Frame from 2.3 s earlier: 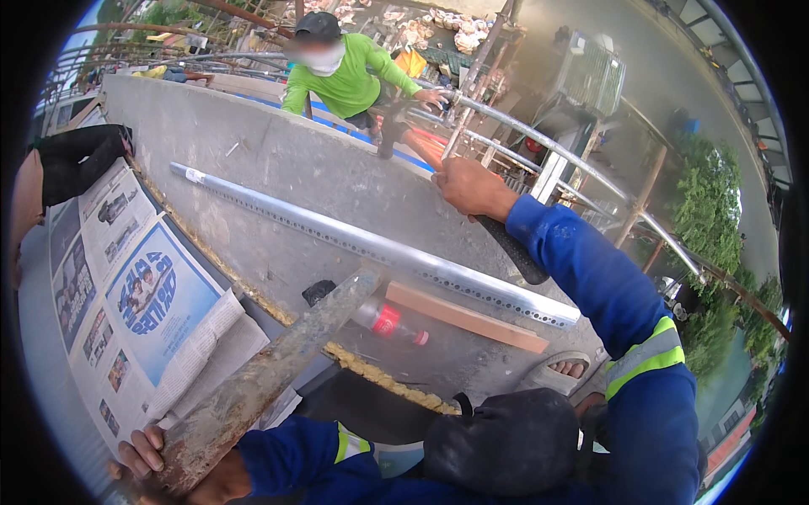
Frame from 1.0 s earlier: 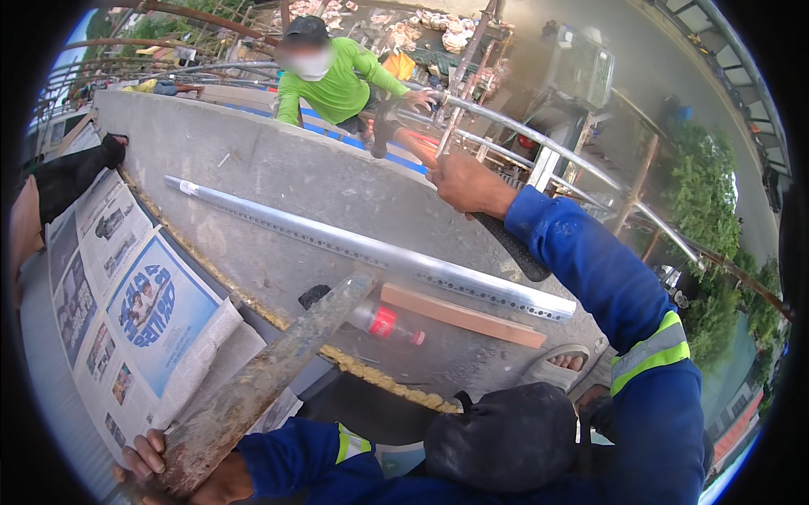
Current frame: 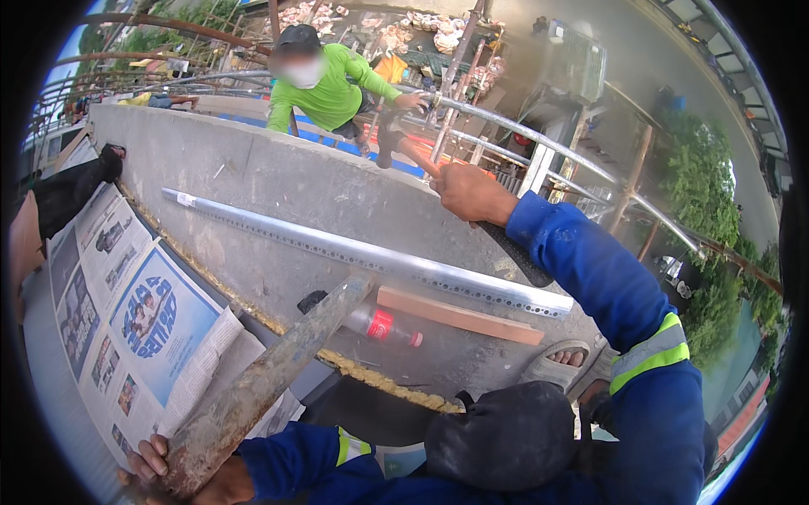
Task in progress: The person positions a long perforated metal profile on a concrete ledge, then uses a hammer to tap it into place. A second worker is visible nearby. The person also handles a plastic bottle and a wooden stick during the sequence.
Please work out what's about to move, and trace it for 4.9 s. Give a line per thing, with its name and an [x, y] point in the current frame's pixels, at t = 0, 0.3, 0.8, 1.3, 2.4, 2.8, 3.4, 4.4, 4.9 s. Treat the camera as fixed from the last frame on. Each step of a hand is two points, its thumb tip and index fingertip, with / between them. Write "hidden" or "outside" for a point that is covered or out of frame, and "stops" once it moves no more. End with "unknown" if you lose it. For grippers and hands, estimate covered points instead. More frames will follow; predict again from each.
claw hammer with orange handle and black grip: [460, 196] [459, 198] [471, 203] [475, 203] [492, 221] [502, 216] [509, 229] [535, 239] [533, 249]
left hand: [154, 490]/[133, 472] [153, 480]/[134, 475] [143, 464]/[134, 475] [154, 487]/[133, 477] [148, 478]/[128, 464] [137, 458]/[120, 449] [141, 487]/[120, 456] [129, 454]/[113, 432] [137, 478]/[120, 448]
right hand: [432, 190]/[449, 196] [439, 193]/[453, 200] [446, 192]/[459, 201] [454, 202]/[465, 209] [468, 204]/[484, 215] [478, 205]/[493, 217] [487, 221]/[498, 229] [509, 234]/[519, 242] [511, 239]/[521, 251]

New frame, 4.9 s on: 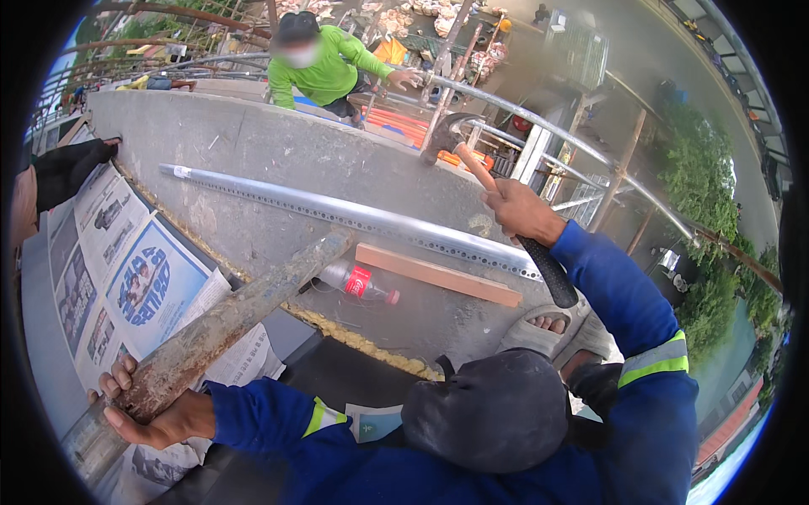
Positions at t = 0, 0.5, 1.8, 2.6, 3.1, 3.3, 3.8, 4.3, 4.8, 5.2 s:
claw hammer with orange handle and black grip: [504, 203] [458, 341] [454, 325] stops
left hand: [109, 413]/[98, 386] [109, 404]/[94, 379] [124, 442]/[99, 410] [132, 414]/[107, 390] [133, 419]/[106, 390] [132, 435]/[101, 396] [132, 440]/[103, 404] [132, 443]/[105, 403] [132, 441]/[106, 404] [124, 433]/[104, 407]
right hand: [484, 196]/[497, 210] [449, 352]/[456, 346] [318, 122]/[321, 119] [355, 125]/[359, 121] [361, 129]/[364, 126] [361, 132]/[371, 129] [344, 131]/[349, 125] [347, 131]/[358, 130] [358, 136]/[368, 133] [361, 140]/[371, 136]

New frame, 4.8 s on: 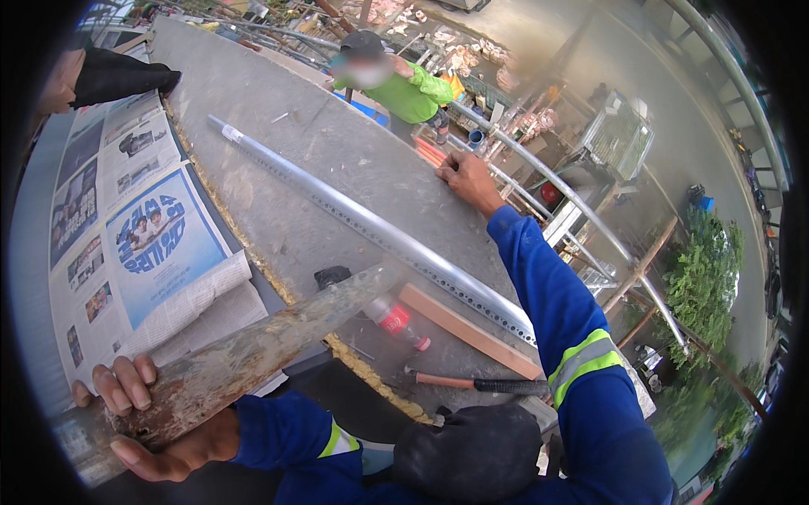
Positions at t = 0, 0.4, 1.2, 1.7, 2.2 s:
left hand: [123, 448]/[90, 387] [116, 440]/[84, 384] [104, 424]/[79, 369] [97, 400]/[80, 352] [91, 376]/[76, 335]
right hand: [437, 174]/[445, 174] [437, 177]/[445, 177] [483, 218]/[489, 216] [522, 265]/[525, 262] [405, 394]/[396, 385]

